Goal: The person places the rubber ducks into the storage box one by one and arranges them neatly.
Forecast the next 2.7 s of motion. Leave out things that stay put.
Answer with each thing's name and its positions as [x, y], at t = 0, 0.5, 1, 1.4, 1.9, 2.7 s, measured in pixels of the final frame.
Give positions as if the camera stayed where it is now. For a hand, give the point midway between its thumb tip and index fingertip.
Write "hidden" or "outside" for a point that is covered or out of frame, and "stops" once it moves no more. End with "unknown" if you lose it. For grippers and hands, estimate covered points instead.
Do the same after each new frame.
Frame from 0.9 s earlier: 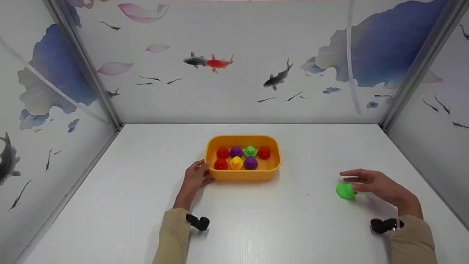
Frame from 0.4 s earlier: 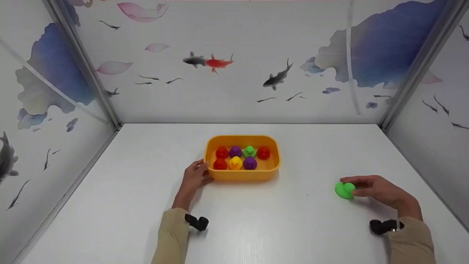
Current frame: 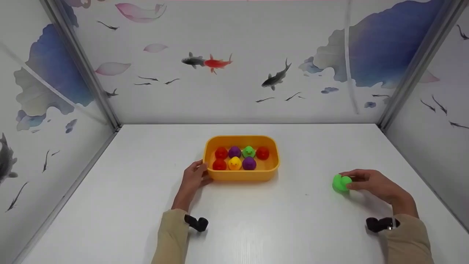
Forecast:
green rubber duck: [341, 183] [332, 167] [321, 160] [308, 160] [283, 144] [268, 150]
right hand: [346, 181] [335, 168] [325, 160] [310, 158] [285, 143] [270, 148]

